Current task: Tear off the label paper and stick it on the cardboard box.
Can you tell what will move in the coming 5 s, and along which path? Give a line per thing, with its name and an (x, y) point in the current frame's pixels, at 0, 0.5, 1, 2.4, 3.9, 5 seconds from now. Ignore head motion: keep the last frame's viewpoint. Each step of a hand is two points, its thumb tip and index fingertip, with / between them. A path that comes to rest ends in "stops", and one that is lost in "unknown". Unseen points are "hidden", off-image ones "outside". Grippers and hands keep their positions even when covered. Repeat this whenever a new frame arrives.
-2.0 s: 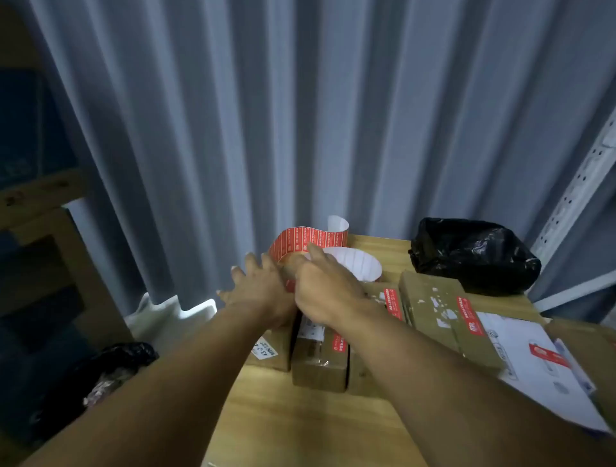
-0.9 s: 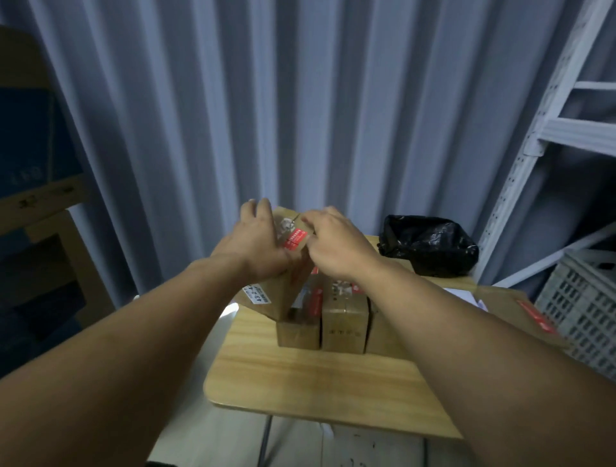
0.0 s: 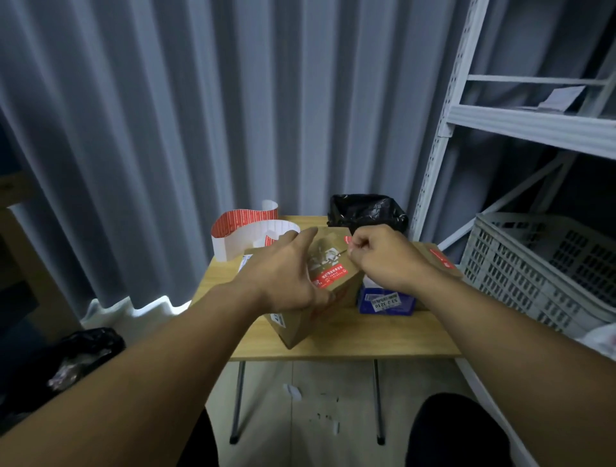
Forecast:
brown cardboard box with red print and shipping label: (314, 289) (323, 325) (323, 328) (319, 330) (319, 332) (315, 323)
red label sticker: (331, 275) (330, 313) (326, 312) (319, 311) (316, 313) (314, 278)
left hand: (334, 295)/(317, 226) (332, 332)/(324, 268) (327, 330)/(318, 284) (308, 343)/(316, 285) (309, 344)/(314, 292) (303, 275)/(309, 276)
right hand: (351, 248)/(352, 259) (350, 290)/(356, 297) (342, 304)/(342, 306) (324, 293)/(330, 299) (312, 301)/(319, 303) (316, 275)/(321, 276)

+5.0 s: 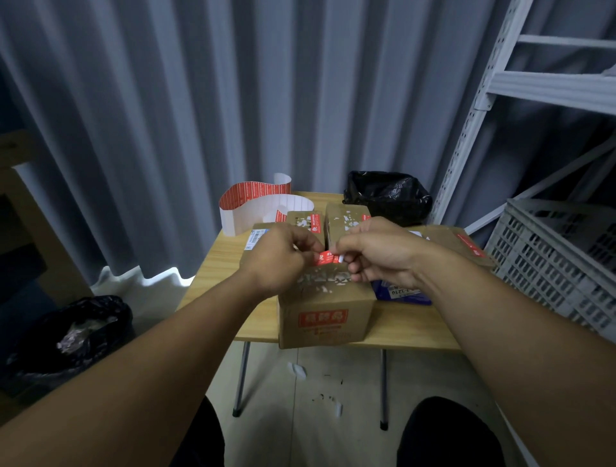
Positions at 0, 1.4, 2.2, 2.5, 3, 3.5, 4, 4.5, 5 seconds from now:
red label sticker: (329, 258) (342, 239) (361, 181) (365, 168) (376, 162) (379, 165) (371, 187) hidden hidden
left hand: (316, 253)/(323, 255) (329, 237)/(341, 236) (347, 201)/(345, 191) (355, 179)/(357, 175) (358, 169)/(360, 171) (349, 172)/(353, 169) (343, 171)/(346, 168) (307, 169)/(305, 170) (275, 186)/(279, 189)
right hand: (331, 254)/(338, 256) (340, 235)/(346, 238) (363, 196)/(360, 187) (371, 171)/(369, 171) (375, 160)/(381, 165) (384, 166)/(384, 169) (386, 166)/(383, 169) (339, 178)/(337, 180) (279, 211)/(279, 205)

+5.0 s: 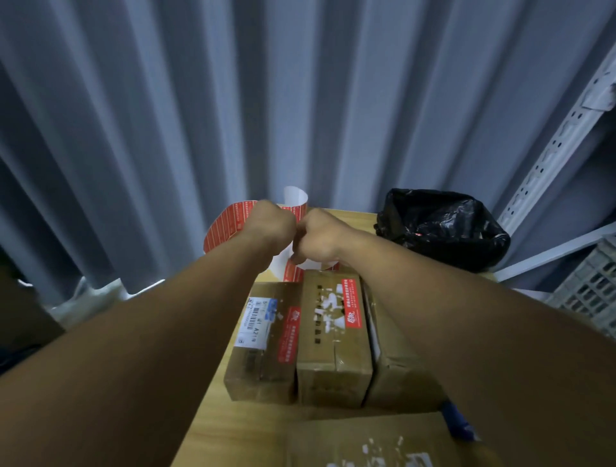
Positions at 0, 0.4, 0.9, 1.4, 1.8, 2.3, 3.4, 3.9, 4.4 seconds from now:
curled strip of red labels on white backing: (258, 226) (256, 227) (268, 229) (275, 231) (275, 229) (277, 229) (263, 241) stops
red label sticker: hidden hidden hidden (318, 212) (321, 210) (326, 211) (377, 273) (382, 413) (385, 465)
left hand: (286, 226)/(292, 228) (273, 229)/(280, 232) (302, 194)/(292, 212) (298, 192)/(300, 202) (299, 194)/(302, 201) (297, 196)/(308, 198) (341, 281)/(343, 270) (342, 429)/(331, 407) outside/(335, 458)
right hand: (290, 263)/(292, 253) (303, 240)/(292, 240) (328, 218)/(316, 210) (328, 204)/(329, 203) (329, 203)/(333, 203) (344, 207)/(347, 212) (401, 278)/(413, 269) (416, 415)/(422, 404) (410, 460)/(419, 449)

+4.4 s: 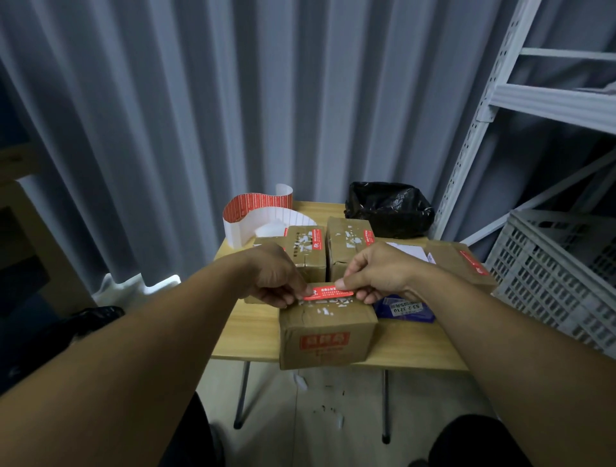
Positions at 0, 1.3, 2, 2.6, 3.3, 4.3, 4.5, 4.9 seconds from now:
right hand: (338, 289)/(345, 287) (336, 297)/(343, 295) (345, 290)/(352, 290) (355, 303)/(349, 285) (315, 293)/(345, 288) (324, 301)/(336, 287) (331, 289)/(349, 287) (343, 294)/(351, 294)

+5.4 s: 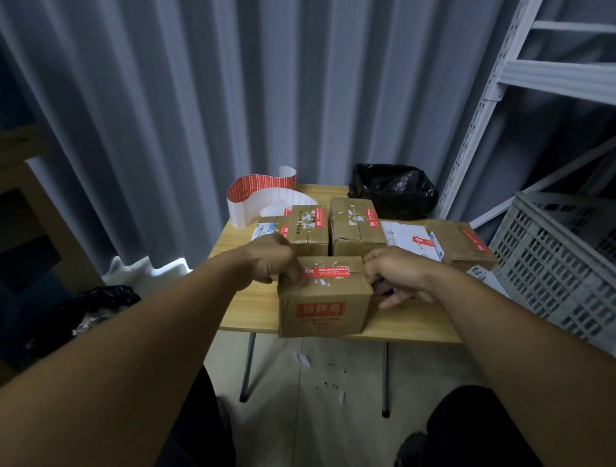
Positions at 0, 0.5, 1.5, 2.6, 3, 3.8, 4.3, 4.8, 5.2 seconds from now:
brown cardboard box with red print and shipping label: (324, 298) (325, 300) (331, 283) (333, 298) (342, 296) (339, 231) (332, 217) stops
red label sticker: hidden hidden (329, 269) (338, 296) (340, 269) (320, 223) (322, 217) (319, 220) (321, 222)
left hand: (303, 278)/(303, 255) (300, 280)/(301, 262) (307, 234)/(296, 275) (338, 311)/(336, 271) (332, 293)/(328, 288) (329, 261)/(327, 243) (338, 253)/(325, 232) (334, 256)/(320, 234) (336, 254)/(319, 231)
right hand: (365, 280)/(356, 270) (360, 289)/(360, 274) (366, 239)/(372, 279) (366, 270)/(371, 278) (370, 243)/(369, 253) (338, 213)/(363, 186) (333, 223)/(340, 205) (334, 219)/(342, 208) (336, 208)/(342, 208)

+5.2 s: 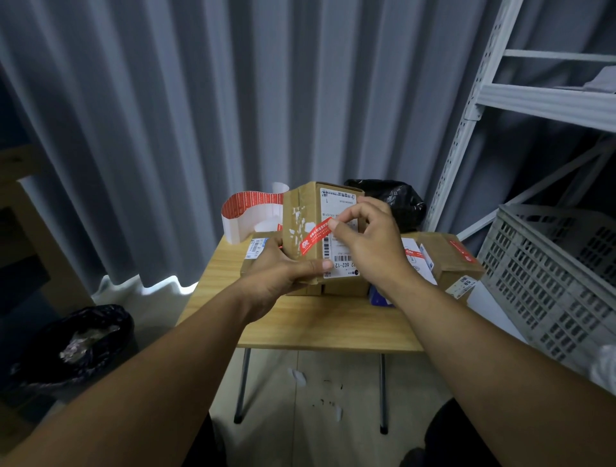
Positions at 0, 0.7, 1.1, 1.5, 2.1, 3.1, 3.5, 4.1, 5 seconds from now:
brown cardboard box with red print and shipping label: (323, 233) (329, 231) (326, 234) (329, 242) (324, 265) (341, 211) (344, 205) (347, 206) (349, 209)
red label sticker: (315, 236) (325, 232) (326, 231) (332, 237) (329, 258) (362, 228) (364, 227) (365, 227) (394, 219)
left hand: (330, 267)/(313, 245) (342, 260)/(316, 241) (339, 257)/(311, 239) (339, 265)/(318, 244) (337, 285)/(310, 257) (363, 254)/(308, 195) (363, 250)/(308, 188) (361, 248)/(309, 181) (361, 252)/(315, 179)
right hand: (329, 223)/(335, 223) (343, 218)/(343, 223) (346, 220)/(347, 223) (347, 230)/(354, 225) (344, 249)/(345, 253) (377, 231)/(379, 230) (375, 225)/(372, 226) (374, 223)/(373, 223) (400, 216)/(398, 215)

